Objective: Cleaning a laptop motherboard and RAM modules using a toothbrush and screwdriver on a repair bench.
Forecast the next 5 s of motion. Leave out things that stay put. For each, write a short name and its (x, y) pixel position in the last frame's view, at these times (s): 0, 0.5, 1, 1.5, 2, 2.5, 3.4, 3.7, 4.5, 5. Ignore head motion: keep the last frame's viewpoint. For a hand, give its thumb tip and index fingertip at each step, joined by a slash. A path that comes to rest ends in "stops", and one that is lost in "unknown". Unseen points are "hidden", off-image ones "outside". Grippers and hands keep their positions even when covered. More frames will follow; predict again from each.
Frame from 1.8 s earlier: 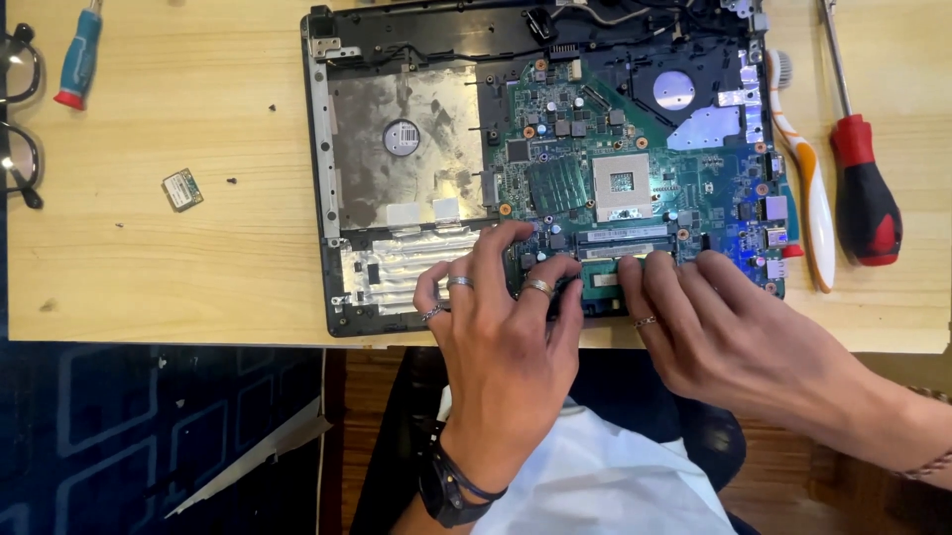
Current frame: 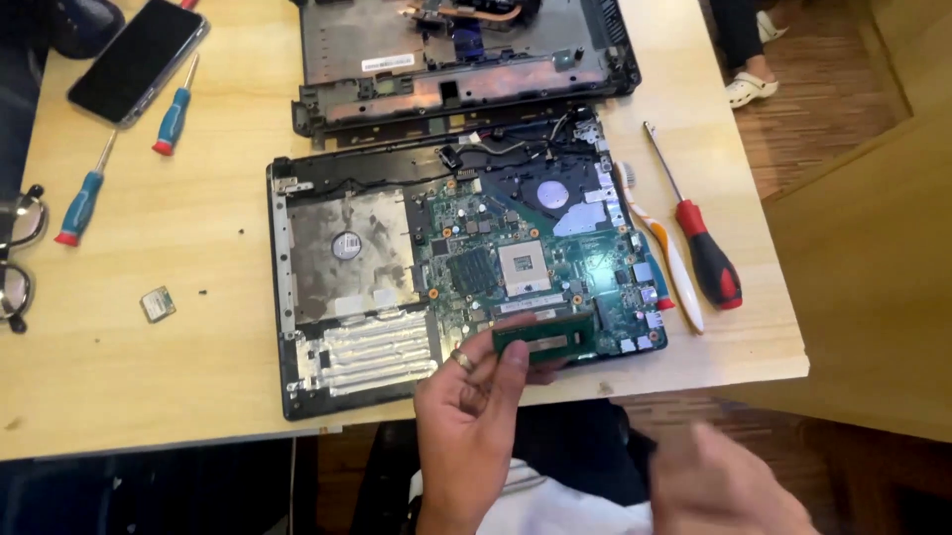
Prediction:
green RAM module: (544, 340) (514, 352) (512, 362) (537, 375) (414, 324) (391, 320) (533, 157) (533, 187) (522, 163) (512, 158)
white and orange toothbrush: (662, 245) (662, 245) (662, 245) (662, 245) (662, 245) (662, 245) (664, 212) (655, 211) (603, 204) (578, 211)
left hand: (523, 347)/(537, 320) (492, 365)/(504, 330) (485, 381)/(501, 337) (509, 391)/(515, 351) (406, 335)/(410, 314) (387, 324)/(398, 325) (525, 139)/(542, 146) (528, 162)/(546, 171) (521, 139)/(511, 168) (511, 142)/(515, 165)

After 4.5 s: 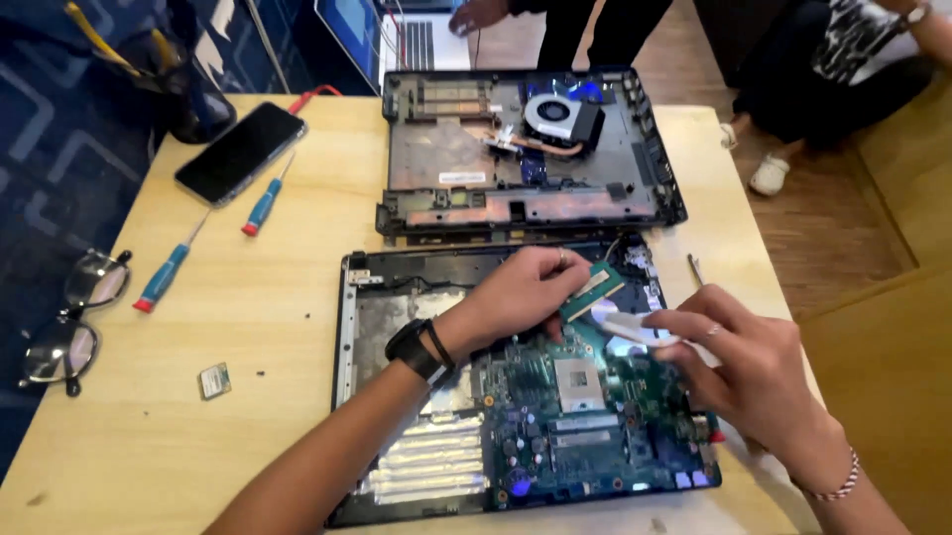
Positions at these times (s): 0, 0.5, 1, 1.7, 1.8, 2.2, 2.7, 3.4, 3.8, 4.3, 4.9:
green RAM module: (589, 291) (582, 288) (576, 302) (593, 303) (595, 300) (592, 311) (592, 314) (593, 312) (585, 314) (586, 332) (585, 344)
white and orange toothbrush: (665, 337) (635, 341) (659, 328) (630, 357) (633, 351) (624, 359) (659, 344) (625, 354) (647, 341) (636, 360) (612, 359)
left hand: (589, 271)/(578, 295) (585, 275)/(583, 293) (588, 286)/(592, 302) (599, 288)/(603, 302) (600, 290)/(603, 303) (597, 300)/(599, 313) (600, 303)/(600, 317) (598, 304)/(596, 320) (595, 306)/(594, 319) (591, 309)/(589, 332) (593, 321)/(583, 349)
right hand: (669, 342)/(650, 324) (621, 338)/(627, 321) (641, 326)/(644, 312) (625, 355)/(622, 333) (628, 355)/(625, 336) (622, 357)/(616, 339) (643, 341)/(632, 334) (628, 356)/(618, 342) (637, 351)/(632, 332) (627, 368)/(622, 342) (593, 377)/(626, 354)

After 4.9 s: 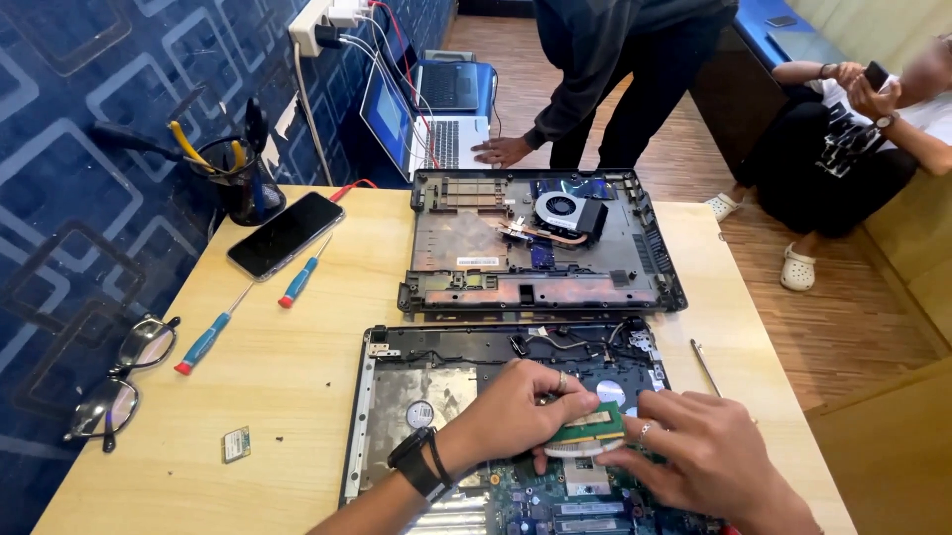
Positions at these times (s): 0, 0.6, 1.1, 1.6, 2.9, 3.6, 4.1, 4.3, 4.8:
green RAM module: (589, 425) (587, 412) (584, 406) (590, 426) (578, 347) (568, 357) (569, 358) (564, 356) (561, 359)
white and orange toothbrush: (622, 443) (648, 433) (652, 429) (628, 444) (660, 375) (657, 343) (624, 399) (644, 357) (640, 357)
left hand: (597, 402)/(588, 430) (593, 391)/(591, 422) (592, 387)/(588, 418) (598, 406)/(594, 433) (570, 353)/(571, 369) (559, 349)/(566, 336) (560, 353)/(567, 347) (557, 348)/(561, 343) (558, 353)/(563, 351)
right hand: (599, 460)/(632, 437) (630, 450)/(643, 412) (631, 456)/(658, 410) (612, 471)/(641, 421) (664, 389)/(677, 378) (655, 355)/(674, 354) (620, 391)/(639, 386) (633, 375)/(649, 371) (627, 378)/(642, 373)

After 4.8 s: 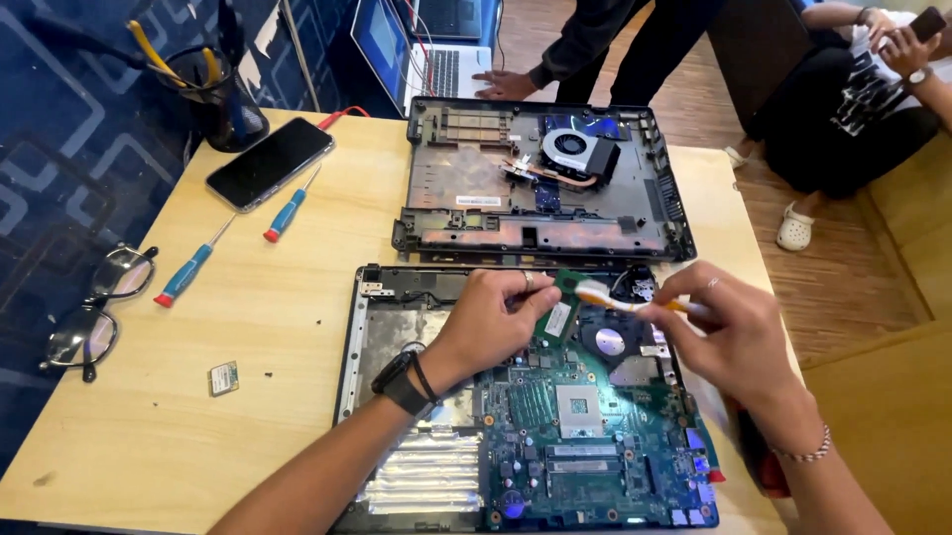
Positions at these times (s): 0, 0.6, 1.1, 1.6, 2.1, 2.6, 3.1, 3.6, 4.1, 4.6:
green RAM module: (562, 308) (565, 327) (561, 336) (566, 336) (572, 340) (572, 350) (573, 344) (578, 351) (556, 315) (485, 245)
white and orange toothbrush: (647, 308) (610, 367) (631, 347) (628, 339) (624, 348) (624, 354) (637, 349) (617, 355) (588, 319) (515, 255)
left hand: (559, 300)/(564, 299) (563, 317)/(571, 329) (564, 320)/(569, 339) (568, 321)/(567, 348) (568, 327)/(558, 349) (570, 334)/(555, 358) (569, 334)/(550, 359) (570, 335)/(553, 360) (550, 303)/(557, 320) (478, 235)/(494, 247)
right hand: (631, 328)/(647, 324) (603, 366)/(621, 359) (619, 362)/(641, 352) (630, 359)/(653, 338) (618, 364)/(661, 330) (612, 373)/(658, 337) (619, 370)/(659, 333) (612, 375)/(647, 339) (578, 341)/(610, 305) (512, 263)/(546, 240)

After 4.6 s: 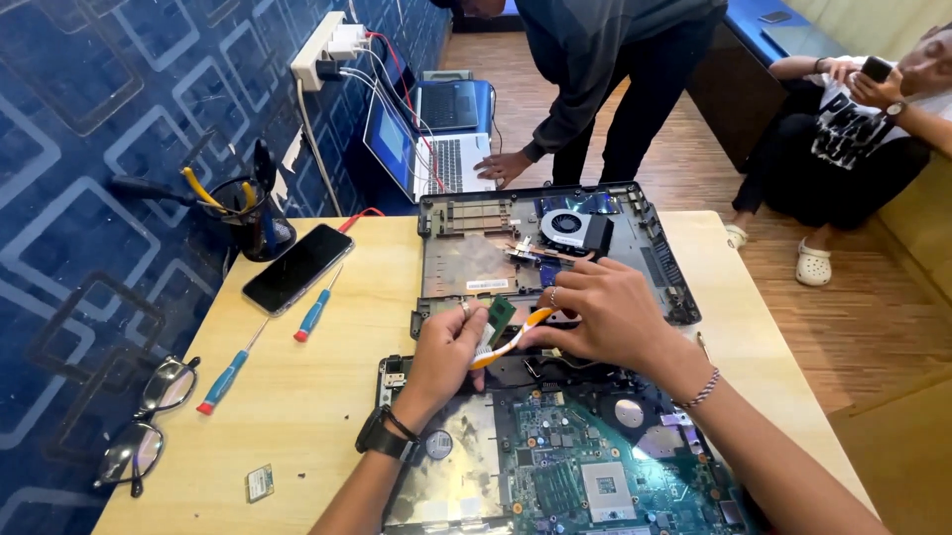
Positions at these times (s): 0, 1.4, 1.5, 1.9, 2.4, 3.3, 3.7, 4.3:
green RAM module: (492, 324) (532, 349) (534, 346) (522, 335) (513, 331) (514, 344) stops
white and orange toothbrush: (521, 331) (586, 331) (577, 336) (539, 334) (546, 329) (543, 339) (543, 338) (589, 317)
left hand: (485, 316)/(502, 324) (528, 333)/(503, 356) (524, 332)/(511, 353) (506, 327)/(510, 344) (498, 323)/(503, 335) (505, 328)/(496, 347) stops
right hand: (518, 341)/(549, 315) (583, 347)/(605, 317) (572, 346)/(598, 315) (532, 345)/(559, 317) (542, 338)/(565, 314) (546, 354)/(573, 325) (546, 352)/(574, 329) (587, 329)/(624, 310)

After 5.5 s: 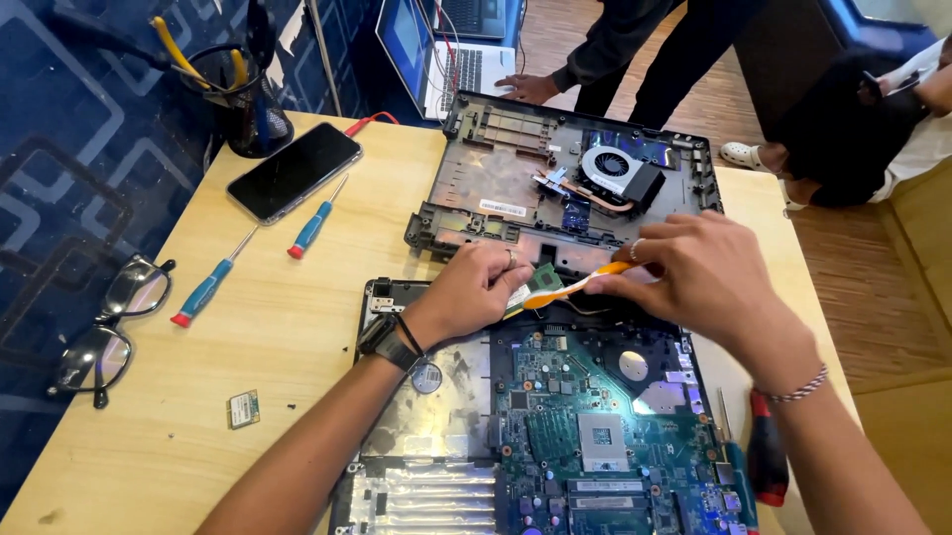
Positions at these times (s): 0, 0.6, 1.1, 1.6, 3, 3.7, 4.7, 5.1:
green RAM module: (534, 287) (538, 282) (538, 282) (535, 286) (634, 245) (648, 203) (655, 312) (618, 367)
white and orange toothbrush: (591, 278) (580, 279) (578, 280) (559, 288) (726, 237) (757, 204) (693, 323) (616, 338)
left hand: (530, 270)/(494, 290) (530, 271)/(491, 291) (530, 271)/(492, 289) (531, 272)/(498, 291) (350, 153)/(314, 88) (278, 96)/(302, 65) (276, 164)/(296, 115) (273, 178)/(302, 118)
right hand: (588, 293)/(619, 268) (577, 300)/(601, 266) (583, 293)/(607, 261) (560, 313)/(585, 274) (652, 249)/(663, 243) (663, 205)/(679, 209) (651, 324)/(676, 312) (624, 353)/(605, 317)

